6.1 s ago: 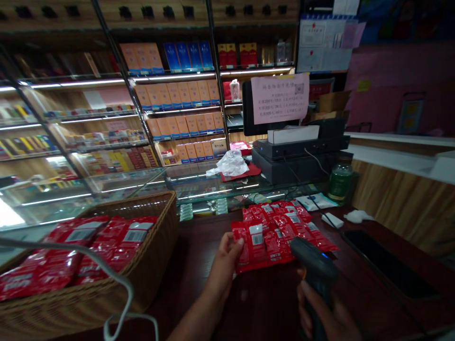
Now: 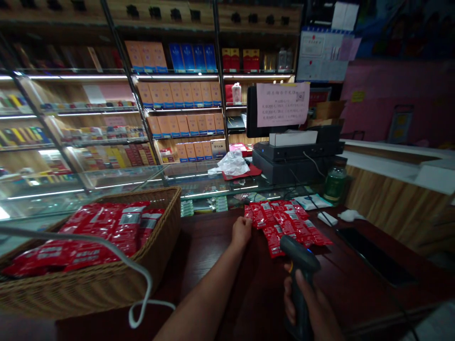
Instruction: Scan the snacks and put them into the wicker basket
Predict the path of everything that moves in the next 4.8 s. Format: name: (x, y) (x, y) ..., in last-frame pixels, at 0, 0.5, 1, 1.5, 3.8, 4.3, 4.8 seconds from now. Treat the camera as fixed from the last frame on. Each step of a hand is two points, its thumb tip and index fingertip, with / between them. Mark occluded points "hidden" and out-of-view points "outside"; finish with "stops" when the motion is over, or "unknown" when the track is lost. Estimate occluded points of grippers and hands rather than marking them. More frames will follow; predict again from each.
dark handheld barcode scanner: (301, 263) (299, 260) (294, 246) (288, 246) hidden (325, 269) (346, 263)
red snack packet: (253, 215) (253, 218) (258, 292) (253, 294) (152, 210) (155, 202) (155, 202)
red snack packet: (274, 241) (274, 241) (274, 241) (274, 241) (274, 241) (286, 239) (289, 241)
left hand: (253, 218)/(250, 217) (254, 217)/(253, 220) (237, 290)/(232, 298) (239, 303)/(236, 305) (153, 200)/(154, 205) (281, 227)/(281, 231) (278, 235)/(272, 241)
right hand: (296, 269)/(284, 272) (295, 262)/(285, 266) (276, 256)/(282, 260) (269, 264)/(276, 255) unknown

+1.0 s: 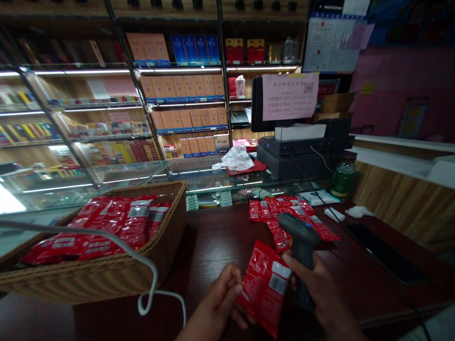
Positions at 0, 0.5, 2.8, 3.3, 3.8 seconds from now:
dark handheld barcode scanner: (301, 241) (296, 241) hidden (333, 264) (355, 259)
red snack packet: (265, 285) (260, 287) (158, 204) (161, 196) (161, 196)
red snack packet: (278, 235) (278, 235) (278, 235) (292, 234) (297, 236)
left hand: (244, 283)/(238, 291) (246, 295)/(243, 298) (159, 194)/(160, 199) (287, 222)/(287, 227) (285, 230)/(279, 236)
right hand: (283, 251)/(288, 255) (277, 259)/(283, 249) unknown

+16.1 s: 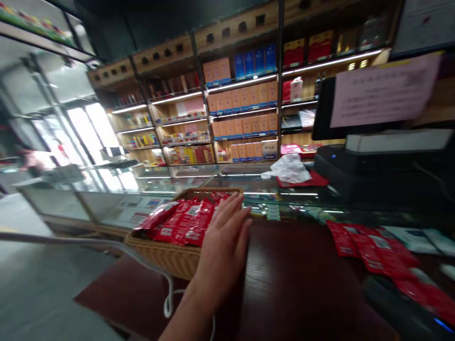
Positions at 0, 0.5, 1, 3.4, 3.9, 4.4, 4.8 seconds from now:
red snack packet: (344, 239) (353, 234) (358, 270) (164, 200) (176, 208) (205, 195) (205, 195)
red snack packet: (427, 292) (427, 292) (427, 292) (427, 292) (427, 292) (427, 292) (419, 279)
left hand: (243, 223)/(249, 210) (366, 247)/(360, 247) (355, 274)/(341, 272) (161, 224)/(156, 222) (159, 213)/(158, 211) (330, 266)/(333, 264) (419, 295)/(408, 296)

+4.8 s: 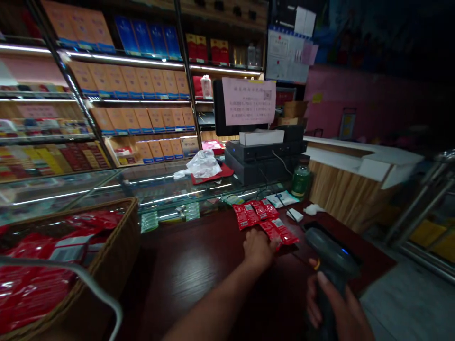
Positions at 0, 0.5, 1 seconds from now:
dark handheld barcode scanner: (332, 260) (311, 257) (276, 249)
red snack packet: (279, 233) (261, 269) (240, 312)
left hand: (277, 245)/(273, 249) (247, 269)/(241, 279) (218, 340)/(217, 329)
right hand: (320, 270)/(312, 270) (294, 269)/(294, 266) (251, 271)/(259, 261)

